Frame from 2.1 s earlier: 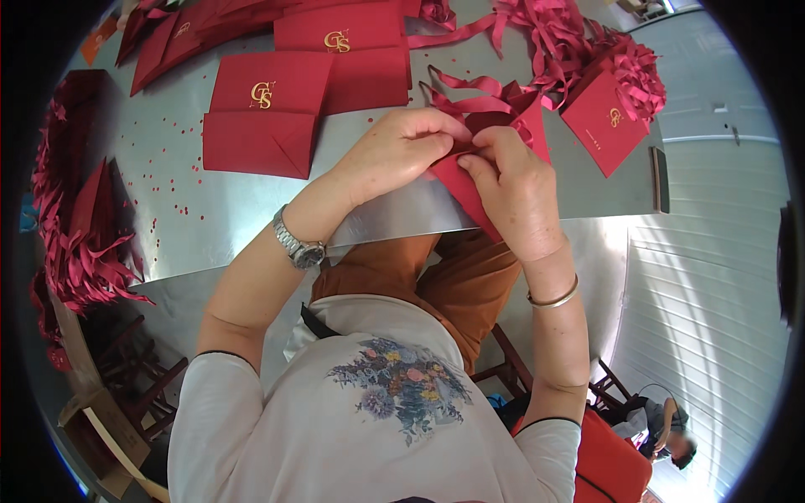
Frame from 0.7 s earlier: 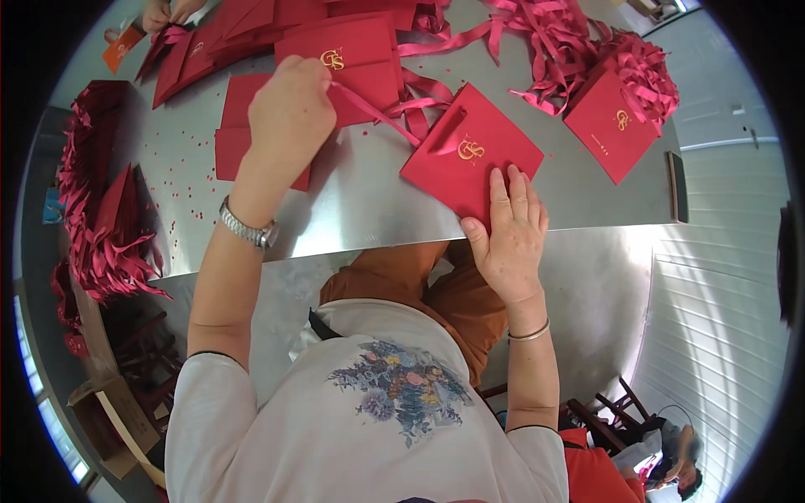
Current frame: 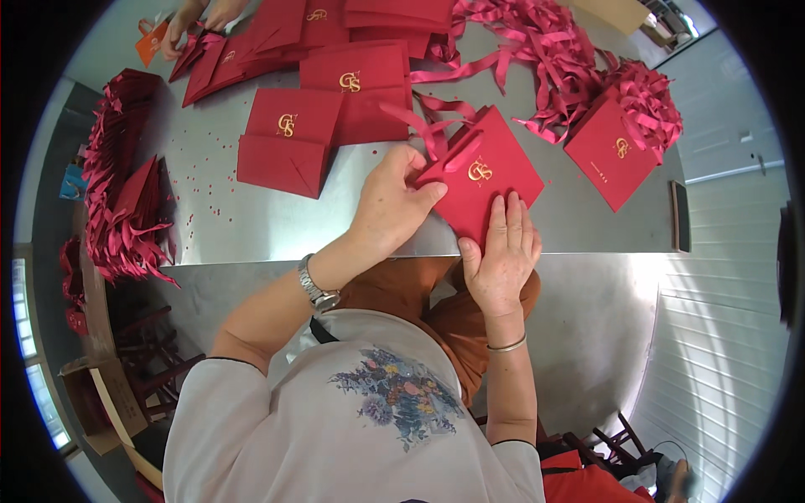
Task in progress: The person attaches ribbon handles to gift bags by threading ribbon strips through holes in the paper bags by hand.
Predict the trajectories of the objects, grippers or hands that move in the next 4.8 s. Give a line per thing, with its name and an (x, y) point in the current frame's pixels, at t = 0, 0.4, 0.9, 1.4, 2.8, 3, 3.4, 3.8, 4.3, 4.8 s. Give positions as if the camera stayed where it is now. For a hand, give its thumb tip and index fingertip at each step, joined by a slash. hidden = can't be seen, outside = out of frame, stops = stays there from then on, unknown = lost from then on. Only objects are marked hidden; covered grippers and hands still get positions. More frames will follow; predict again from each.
red paper gift bag with gold logo: (481, 176) (476, 216) (473, 239) (457, 221) (611, 169) stops
red paper gift bag with gold logo: (287, 140) (287, 140) (287, 140) (287, 140) (289, 144) (295, 154) (284, 167) (378, 186) (409, 199) (403, 196)
pink satin ribbon strip: (428, 131) (489, 147) (522, 154) (472, 153) (637, 137) stops
pink satin ribbon strip: (455, 72) (455, 72) (455, 72) (455, 72) (455, 72) (455, 72) (485, 67) (503, 118) (511, 128) (508, 141)
left hand: (434, 186)/(421, 170) (448, 178)/(454, 158) (449, 192)/(464, 179) (448, 168)/(444, 150) (268, 109)/(265, 80) (274, 117)/(277, 95) (246, 143)/(243, 129) (331, 155)/(328, 136) (408, 172)/(412, 142) (412, 163)/(416, 141)
right hand: (459, 236)/(500, 198) (558, 195)/(576, 178) (557, 183)/(543, 186) (555, 223)/(551, 209) (622, 193)/(649, 190) (515, 144)/(510, 118) (433, 94)/(431, 84) (509, 187)/(511, 185) (497, 193)/(500, 182) (497, 225)/(490, 212)

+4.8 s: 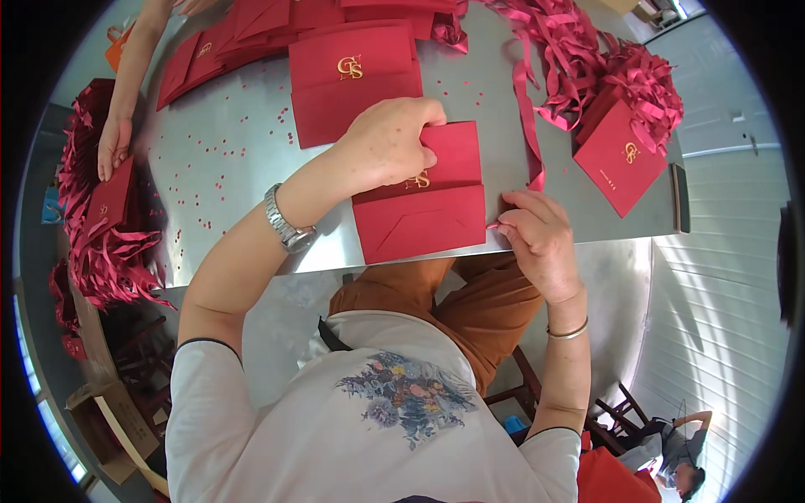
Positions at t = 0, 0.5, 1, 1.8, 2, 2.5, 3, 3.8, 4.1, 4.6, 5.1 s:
red paper gift bag with gold logo: (419, 192) (426, 209) (421, 210) (427, 213) (428, 216) (425, 226) (420, 219) (400, 218) (400, 218) (422, 224) (504, 224)
pink satin ribbon strip: (530, 132) (521, 142) (516, 142) (516, 149) (516, 150) (511, 142) (530, 174) (505, 160) (504, 168) (485, 166) (519, 144)
left hand: (427, 155)/(429, 130) (436, 165)/(441, 145) (427, 165)/(435, 148) (437, 166)/(441, 151) (434, 168)/(439, 154) (430, 169)/(445, 153) (411, 148)/(420, 150) (388, 135)/(394, 140) (390, 134)/(398, 138) (346, 75)/(351, 64) (455, 187)/(472, 156)
right hand: (517, 219)/(511, 206) (468, 166)/(472, 161) (460, 163)/(464, 163) (462, 175)/(466, 173) (461, 174)/(466, 174) (459, 162)/(467, 169) (438, 179)/(449, 166) (418, 187)/(432, 160) (418, 196)/(437, 164) (422, 188)/(457, 165) (539, 179)/(551, 170)

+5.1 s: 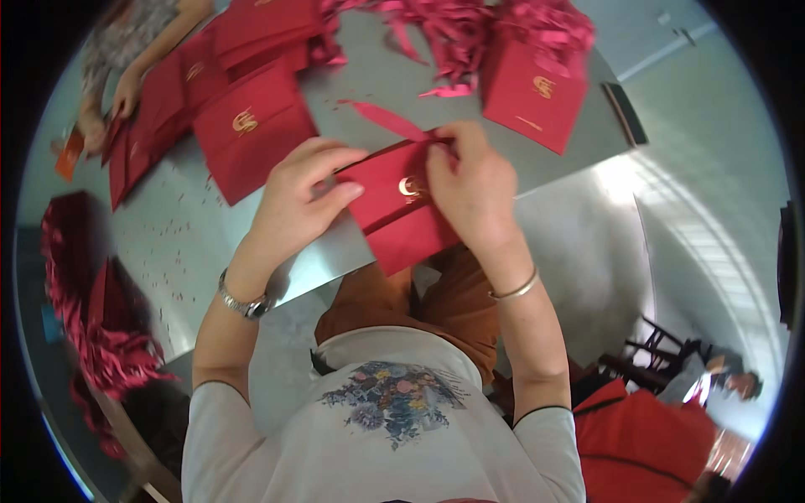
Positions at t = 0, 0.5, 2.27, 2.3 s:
red paper gift bag with gold logo: (409, 204) (388, 203) (383, 211) (382, 213)
pink satin ribbon strip: (396, 124) (411, 147) (384, 143) (384, 145)
left hand: (356, 189)/(360, 155) (337, 175)/(332, 165) (339, 185)/(341, 181) (339, 185)/(341, 182)
right hand: (437, 147)/(445, 134) (441, 172)/(446, 127) (364, 190)/(369, 185) (364, 190)/(369, 185)

